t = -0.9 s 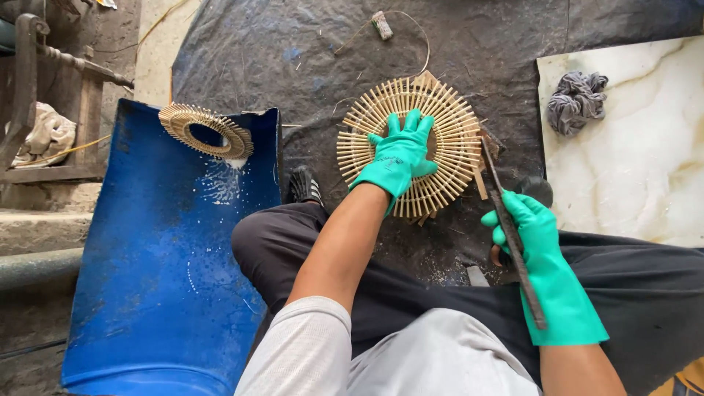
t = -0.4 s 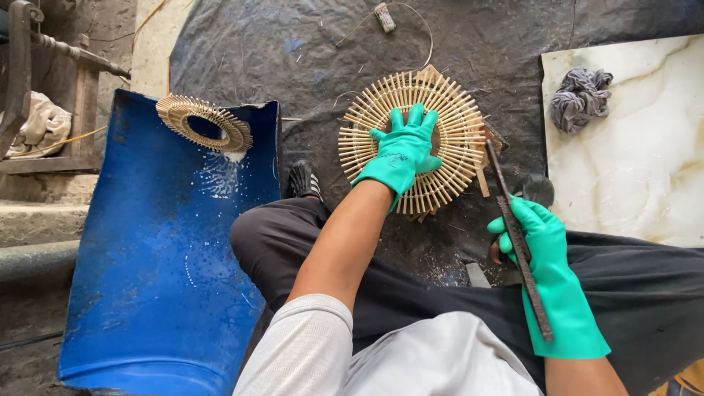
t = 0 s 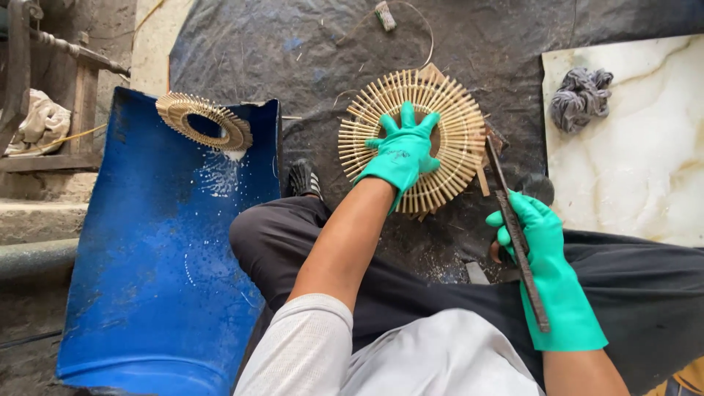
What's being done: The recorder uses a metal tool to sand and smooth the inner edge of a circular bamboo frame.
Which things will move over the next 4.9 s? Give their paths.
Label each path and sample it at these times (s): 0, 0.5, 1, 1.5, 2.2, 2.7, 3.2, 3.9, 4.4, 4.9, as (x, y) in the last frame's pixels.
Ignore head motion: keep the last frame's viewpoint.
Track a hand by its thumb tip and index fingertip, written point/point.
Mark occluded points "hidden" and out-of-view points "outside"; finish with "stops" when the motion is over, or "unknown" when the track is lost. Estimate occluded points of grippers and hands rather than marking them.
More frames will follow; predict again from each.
circular bamboo spoke frame: (412, 142) (412, 139) (411, 140) (409, 139) (407, 143) (406, 140) stops
long dark metal tool: (515, 233) (516, 224) (518, 221) (513, 220) (518, 223) (515, 214) (512, 221) (509, 217) (507, 227) (503, 221)
round turntable with wooden hub: (412, 140) (412, 137) (410, 139) (407, 137) (407, 142) (405, 138) stops
left hand: (439, 166)/(437, 115) (438, 161)/(429, 109) (433, 168)/(433, 113) (438, 159)/(435, 120) (429, 171)/(429, 115) (434, 160)/(433, 121) (428, 167)/(422, 111) (418, 178)/(430, 121) (427, 161)/(415, 107) (424, 165)/(414, 106)
right hand: (515, 195)/(503, 200) (524, 189)/(512, 194) (516, 187)/(503, 190) (522, 181)/(510, 184) (511, 186)/(500, 190) (520, 180)/(506, 182) (506, 184)/(494, 187) (508, 184)/(495, 183) (504, 191)/(493, 193) (502, 186)/(489, 186)

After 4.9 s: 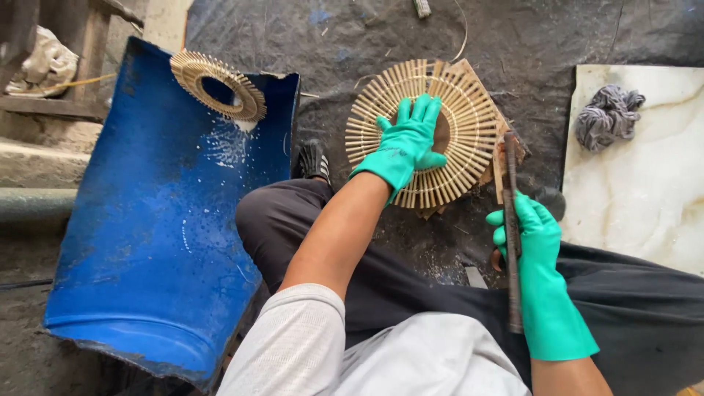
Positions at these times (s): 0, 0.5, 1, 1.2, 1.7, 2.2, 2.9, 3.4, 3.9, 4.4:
circular bamboo spoke frame: (421, 133) (419, 130) (418, 128) (419, 129) (422, 124) (420, 125) (442, 119) (464, 116) outside outside
long dark metal tool: (512, 231) (510, 224) (505, 227) (502, 227) (511, 225) (516, 221) (547, 83) (543, 102) outside (652, 217)
round turntable with wooden hub: (420, 132) (417, 129) (417, 127) (418, 127) (423, 121) (420, 124) (434, 121) stops
left hand: (439, 163)/(437, 101) (437, 161)/(436, 99) (441, 158)/(430, 97) (441, 156)/(428, 94) (436, 159)/(443, 101) (432, 161)/(442, 102) (384, 143)/(384, 135) (396, 149)/(395, 137) (606, 105)/(614, 77) (355, 117)/(352, 100)
right hand: (517, 196)/(503, 194) (515, 189)/(503, 190) (516, 194)/(504, 196) (513, 195)/(501, 194) (514, 187)/(504, 187) (521, 186)/(510, 181) (508, 95)/(538, 74) (518, 102)/(539, 88) (689, 97)/outside (643, 237)/(654, 238)

